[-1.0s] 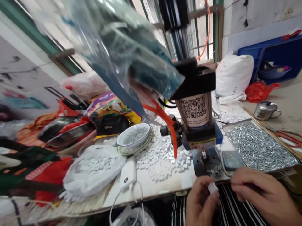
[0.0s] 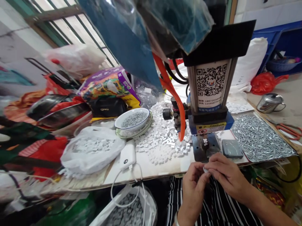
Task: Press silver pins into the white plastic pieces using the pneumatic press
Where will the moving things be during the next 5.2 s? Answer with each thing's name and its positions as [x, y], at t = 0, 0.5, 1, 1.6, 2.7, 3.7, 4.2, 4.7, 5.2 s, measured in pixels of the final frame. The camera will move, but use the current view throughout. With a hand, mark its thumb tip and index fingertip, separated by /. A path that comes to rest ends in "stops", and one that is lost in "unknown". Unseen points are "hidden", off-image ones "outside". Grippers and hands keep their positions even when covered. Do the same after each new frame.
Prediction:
small white plastic piece: [206, 169] [206, 169] [209, 157] [204, 139] [203, 139] [202, 138] [200, 138] [202, 138] [202, 138]
left hand: [208, 172]/[206, 169] [209, 169]/[209, 171] [206, 157]/[205, 156] [208, 140]/[205, 139] [207, 141]/[207, 140] [208, 140]/[207, 138] [206, 133]/[205, 137] [210, 156]/[209, 153] [211, 158]/[213, 159]
right hand: [212, 170]/[204, 170] [211, 173]/[200, 166] [215, 159]/[207, 158] [208, 138]/[205, 137] [210, 142]/[201, 140] [235, 153]/[230, 149] [247, 144]/[246, 141] [248, 142]/[248, 144] [247, 143]/[247, 144]

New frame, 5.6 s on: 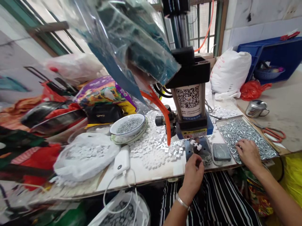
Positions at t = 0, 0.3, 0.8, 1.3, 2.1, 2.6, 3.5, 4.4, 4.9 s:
small white plastic piece: hidden hidden hidden hidden hidden hidden [194, 160] [201, 161] [203, 165]
silver pin: hidden [246, 149] [206, 160] [200, 162] [200, 169] [201, 167] [202, 163] [202, 161] [203, 164]
left hand: [200, 164]/[202, 164] [200, 164]/[201, 163] [203, 163]/[202, 162] [202, 168]/[199, 159] [199, 170]/[200, 160] [182, 148]/[185, 148] [191, 163]/[191, 161] [202, 164]/[199, 160] [204, 168]/[202, 163]
right hand: [237, 146]/[236, 147] [240, 146]/[241, 148] [208, 162]/[205, 164] [206, 164]/[201, 167] [203, 171]/[203, 175] [205, 174]/[206, 179] [204, 166]/[204, 171] [203, 162]/[204, 169] [205, 161]/[204, 164]

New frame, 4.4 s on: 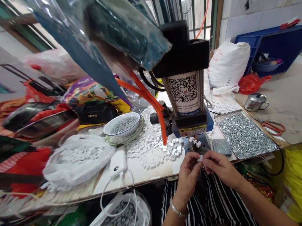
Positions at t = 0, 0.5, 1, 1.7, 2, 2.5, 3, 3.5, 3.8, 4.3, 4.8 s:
small white plastic piece: [201, 159] [203, 163] [200, 159] [192, 140] [192, 141] [191, 140] [191, 141] [193, 145] [192, 144] [191, 142] [193, 144]
left hand: [202, 162]/[199, 158] [205, 166]/[202, 161] [202, 161]/[200, 159] [195, 143]/[193, 139] [195, 143]/[193, 139] [195, 143]/[192, 139] [195, 143]/[193, 139] [192, 151]/[184, 141] [169, 156]/[174, 161] [196, 145]/[193, 137] [146, 160]/[156, 163]
right hand: [204, 161]/[205, 167] [205, 158]/[204, 162] [206, 165]/[198, 158] [199, 140]/[197, 139] [197, 141]/[195, 140] [197, 140]/[194, 140] [197, 143]/[190, 143] [199, 146]/[194, 145] [198, 148]/[196, 144] [198, 145]/[193, 142] [199, 148]/[194, 143]

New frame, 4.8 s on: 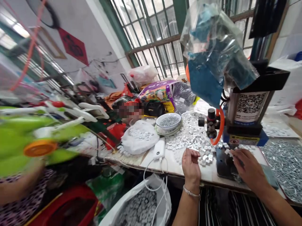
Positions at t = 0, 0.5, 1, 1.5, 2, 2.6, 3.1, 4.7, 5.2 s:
left hand: [188, 149]/[193, 156] [174, 148]/[180, 160] [232, 153]/[229, 147] [233, 151]/[230, 148] [233, 151]/[230, 149] [232, 149]/[231, 148] [227, 145]/[227, 148] unknown
right hand: [234, 157]/[229, 152] [234, 159]/[229, 153] [235, 155]/[228, 149] [247, 161]/[240, 154] [260, 180]/[255, 172] [279, 176]/[274, 169] [283, 169]/[284, 168] [240, 156]/[240, 159] unknown

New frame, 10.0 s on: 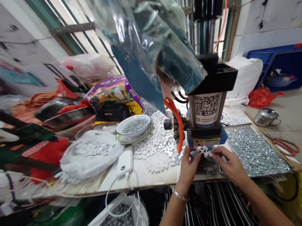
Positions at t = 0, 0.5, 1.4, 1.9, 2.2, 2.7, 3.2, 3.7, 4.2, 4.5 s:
small white plastic piece: [200, 149] [201, 149] [199, 150] [200, 150] [201, 149] [202, 150] [203, 151] [201, 153] [202, 156] hidden
left hand: [200, 154]/[197, 150] [205, 152]/[203, 149] [204, 153]/[202, 150] [204, 153]/[204, 149] [204, 151]/[203, 150] [205, 152]/[205, 150] [205, 152]/[204, 154] [200, 159]/[199, 156] [199, 154]/[199, 153] [198, 154]/[204, 151]
right hand: [214, 156]/[211, 155] [206, 150]/[202, 151] [205, 152]/[199, 152] [207, 154]/[199, 151] [208, 154]/[200, 150] [232, 171]/[228, 165] [232, 174]/[228, 167] [239, 168]/[235, 163] [244, 158]/[242, 153] [242, 157]/[240, 153]

